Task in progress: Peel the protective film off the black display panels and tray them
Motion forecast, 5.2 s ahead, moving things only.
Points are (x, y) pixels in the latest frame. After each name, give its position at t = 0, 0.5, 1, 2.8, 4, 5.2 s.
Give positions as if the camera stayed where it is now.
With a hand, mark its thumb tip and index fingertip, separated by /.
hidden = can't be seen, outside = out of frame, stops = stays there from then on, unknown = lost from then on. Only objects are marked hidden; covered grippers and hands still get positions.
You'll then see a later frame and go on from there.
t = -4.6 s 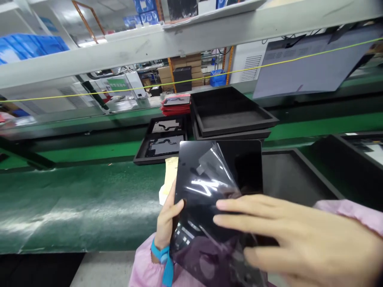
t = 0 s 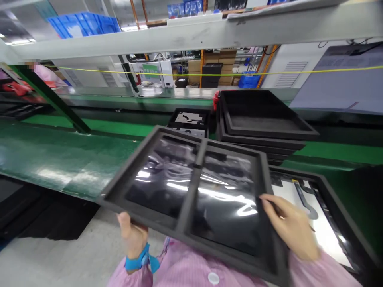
black display panel with film: (226, 199) (164, 183) (134, 176) (143, 173) stops
black two-slot foam tray: (193, 191) (143, 178) (118, 172) (127, 169) stops
black display panel with film: hidden (233, 196) (233, 200) (290, 197) (266, 179) (288, 174)
right hand: (264, 201)/(259, 199) (204, 173)/(202, 167) (221, 164)/(224, 162) unknown

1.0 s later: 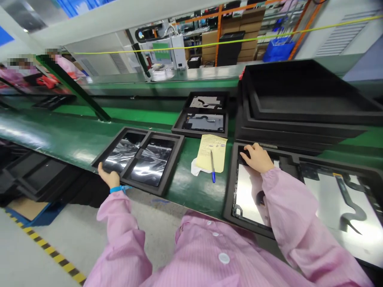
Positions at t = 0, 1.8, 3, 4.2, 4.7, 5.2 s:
black display panel with film: (152, 162) (162, 160) stops
black two-slot foam tray: (138, 158) (146, 156) stops
black display panel with film: (254, 191) (373, 205) (327, 177) outside (342, 168) (176, 129)
left hand: (114, 161)/(105, 159) (313, 208)/(296, 144) (257, 189)/(241, 148) unknown

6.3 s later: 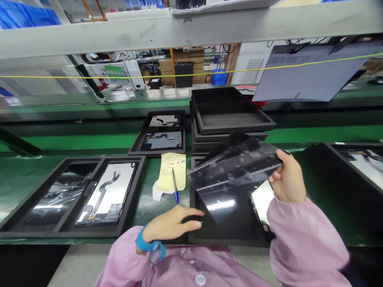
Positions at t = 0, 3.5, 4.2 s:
black display panel with film: (236, 175) (224, 199) (206, 189)
left hand: (199, 224)/(206, 216) (193, 207)/(179, 165) (176, 166)/(179, 155)
right hand: (274, 149)/(278, 159) (253, 197)/(243, 197) (215, 138)/(230, 146)

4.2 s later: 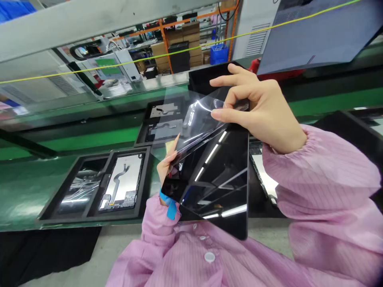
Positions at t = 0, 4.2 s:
black display panel with film: (209, 167) (62, 134)
black display panel with film: (266, 177) (204, 159)
left hand: (179, 149)/(180, 139) (190, 161)/(195, 148)
right hand: (214, 114)/(231, 119) (202, 205)/(191, 194)

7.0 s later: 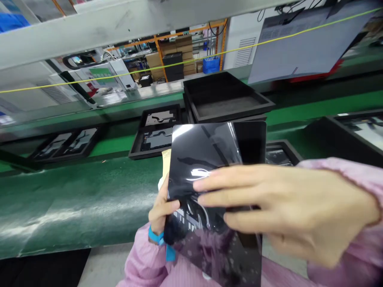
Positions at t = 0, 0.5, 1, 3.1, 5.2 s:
black display panel with film: (217, 203) (210, 189) (216, 174) (221, 187) hidden
black display panel with film: (276, 158) hidden hidden hidden (257, 214)
right hand: (253, 235)/(240, 229) (212, 125)/(223, 135) (217, 120)/(225, 130) unknown

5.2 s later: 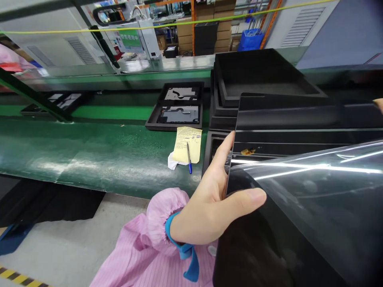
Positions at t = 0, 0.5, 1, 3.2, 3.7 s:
black display panel with film: (305, 195) (318, 177) (268, 179) (298, 166) (319, 178)
left hand: (266, 190)/(239, 126) (250, 195)/(231, 140) (215, 175)/(205, 139) (228, 116)/(246, 116) (245, 122)/(262, 113)

